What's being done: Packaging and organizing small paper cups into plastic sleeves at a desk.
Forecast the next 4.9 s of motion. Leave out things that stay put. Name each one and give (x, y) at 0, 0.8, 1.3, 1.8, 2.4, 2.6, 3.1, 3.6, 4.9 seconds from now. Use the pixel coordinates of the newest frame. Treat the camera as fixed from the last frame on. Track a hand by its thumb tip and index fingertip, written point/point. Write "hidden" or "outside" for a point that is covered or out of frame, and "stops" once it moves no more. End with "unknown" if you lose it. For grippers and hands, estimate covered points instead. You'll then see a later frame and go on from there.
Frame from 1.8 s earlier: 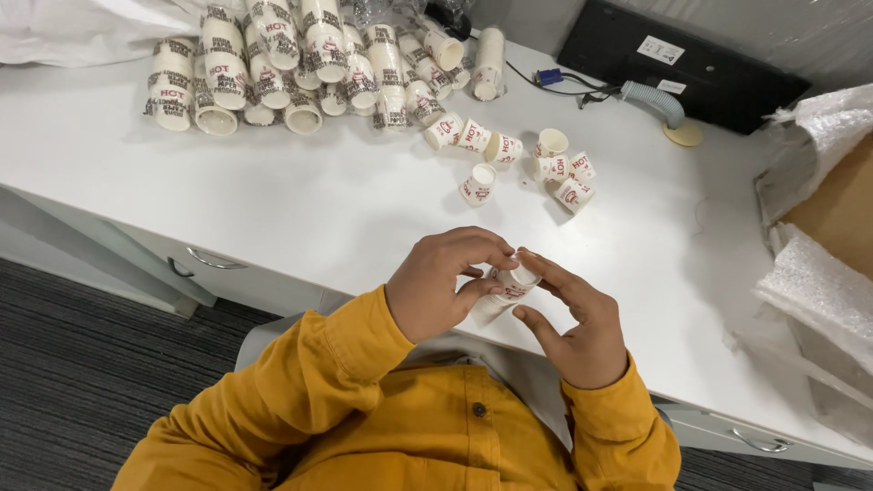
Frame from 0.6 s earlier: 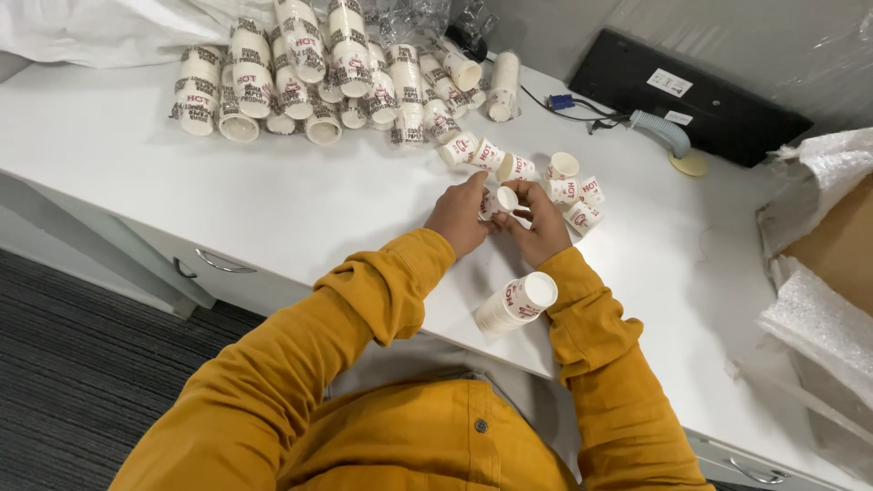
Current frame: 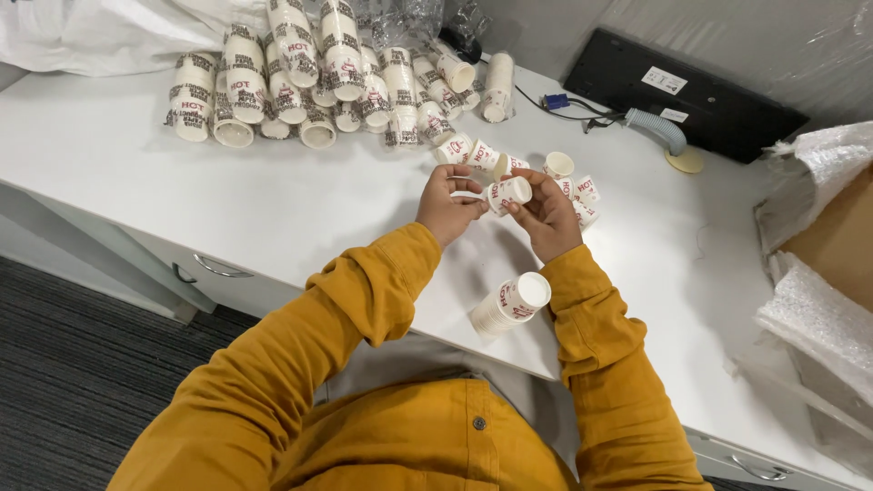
small white paper cup with red print: (507, 195) (586, 269) (566, 279) (551, 290) (530, 294) (526, 292) (526, 292) (526, 292) hidden
small white paper cup with red print: hidden (488, 185) (488, 185) (488, 185) (488, 185) (488, 185) (478, 189) (525, 208) (578, 281)
left hand: (485, 205)/(468, 172) (565, 282)/(579, 224) (549, 290)/(574, 253) (533, 298)/(562, 264) (516, 308)/(538, 276) (491, 269)/(513, 234) (471, 208)/(486, 166) (507, 210)/(520, 186) (554, 298)/(593, 223)
right hand: (512, 203)/(515, 173) (596, 290)/(606, 231) (581, 292)/(588, 246) (564, 305)/(573, 267) (534, 323)/(543, 284) (572, 308)/(595, 259) (510, 229)/(508, 192) (542, 219)/(537, 192) (595, 291)/(610, 263)

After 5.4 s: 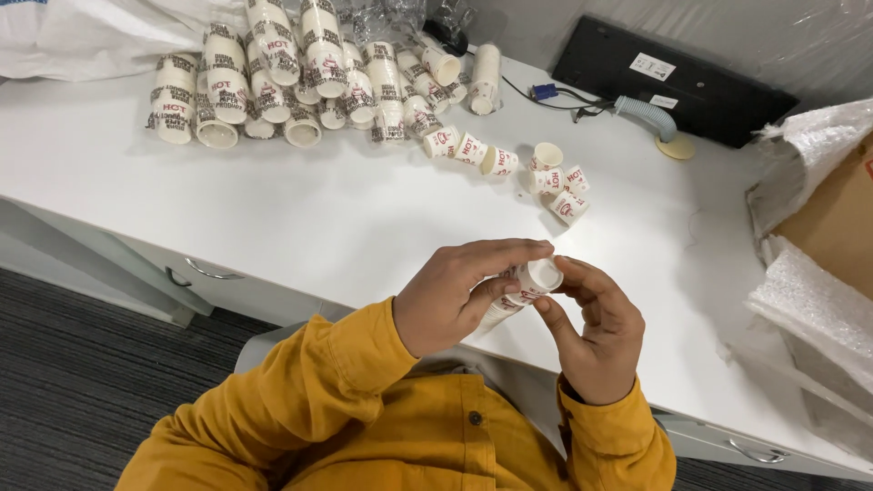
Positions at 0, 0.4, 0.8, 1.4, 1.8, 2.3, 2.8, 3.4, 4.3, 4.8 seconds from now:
stack of nested paper cups: (503, 304) (504, 302) (500, 296) (510, 282) (555, 283) (579, 270) (565, 288) (573, 294) (577, 310) (594, 323)
small white paper cup with red print: (535, 280) (520, 289) hidden hidden hidden hidden hidden hidden hidden hidden
clear printed plastic sleeve: hidden hidden hidden hidden outside outside (465, 9) (480, 227) (493, 244) (499, 251)
left hand: (507, 282)/(548, 242) (494, 295)/(524, 263) (492, 304)/(517, 261) (494, 302)/(529, 246) (418, 69)/(410, 58) (395, 48)/(382, 20) (401, 44)/(397, 28) (426, 231)/(418, 226) (431, 247)/(426, 241) (437, 259)/(435, 254)
right hand: (538, 301)/(560, 263) (525, 313)/(537, 274) (485, 331)/(526, 266) (479, 320)/(546, 281) (508, 313)/(598, 283) (526, 304)/(627, 268) (520, 319)/(608, 284) (539, 324)/(575, 259) (527, 328)/(548, 300) (532, 341)/(548, 294)

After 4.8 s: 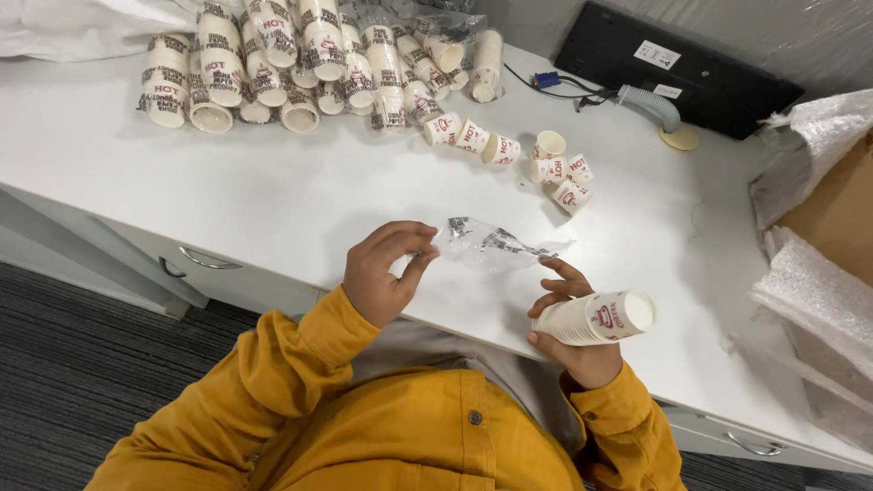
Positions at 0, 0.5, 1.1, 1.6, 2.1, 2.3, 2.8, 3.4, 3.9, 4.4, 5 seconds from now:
stack of nested paper cups: (593, 319) (614, 299) (606, 300) (592, 306) (576, 333) (570, 326) (577, 308) (527, 353) (501, 342) (483, 317) (464, 307)
clear printed plastic sleeve: (494, 243) (492, 248) (480, 243) (470, 247) (445, 257) (406, 270) (413, 293) (410, 286) (405, 280) (415, 265) (407, 231)
left hand: (430, 251)/(428, 246) (416, 255)/(416, 260) (387, 204)/(410, 222) (399, 223)/(407, 221) (370, 212)/(366, 184) (457, 304)/(478, 210) (438, 330)/(467, 282) (446, 309)/(456, 258) (445, 303)/(472, 287) (460, 327)/(437, 212) (444, 278)/(446, 249)
right hand: (530, 335)/(546, 287) (549, 326)/(567, 268) (546, 330)/(559, 274) (536, 330)/(549, 274) (527, 359)/(528, 312) (525, 362)/(525, 318) (530, 348)/(539, 301) (521, 377)/(521, 331) (500, 380)/(514, 281) (481, 359)/(497, 291) (451, 350)/(500, 269)

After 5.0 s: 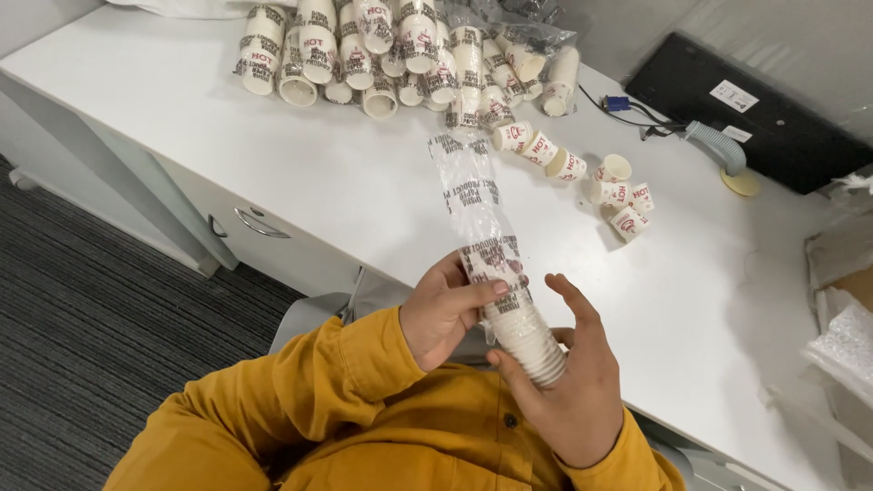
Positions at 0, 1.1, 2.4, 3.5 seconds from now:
stack of nested paper cups: (516, 316) (518, 305) (504, 298) (487, 354)
clear printed plastic sleeve: (483, 232) (512, 280) (509, 313) (505, 366)
left hand: (501, 285)/(504, 258) (510, 299)/(474, 247) (519, 329)/(526, 304) (506, 420)/(531, 340)
right hand: (497, 356)/(562, 286) (508, 345)/(542, 285) (541, 355)/(555, 375) (542, 440)/(564, 360)

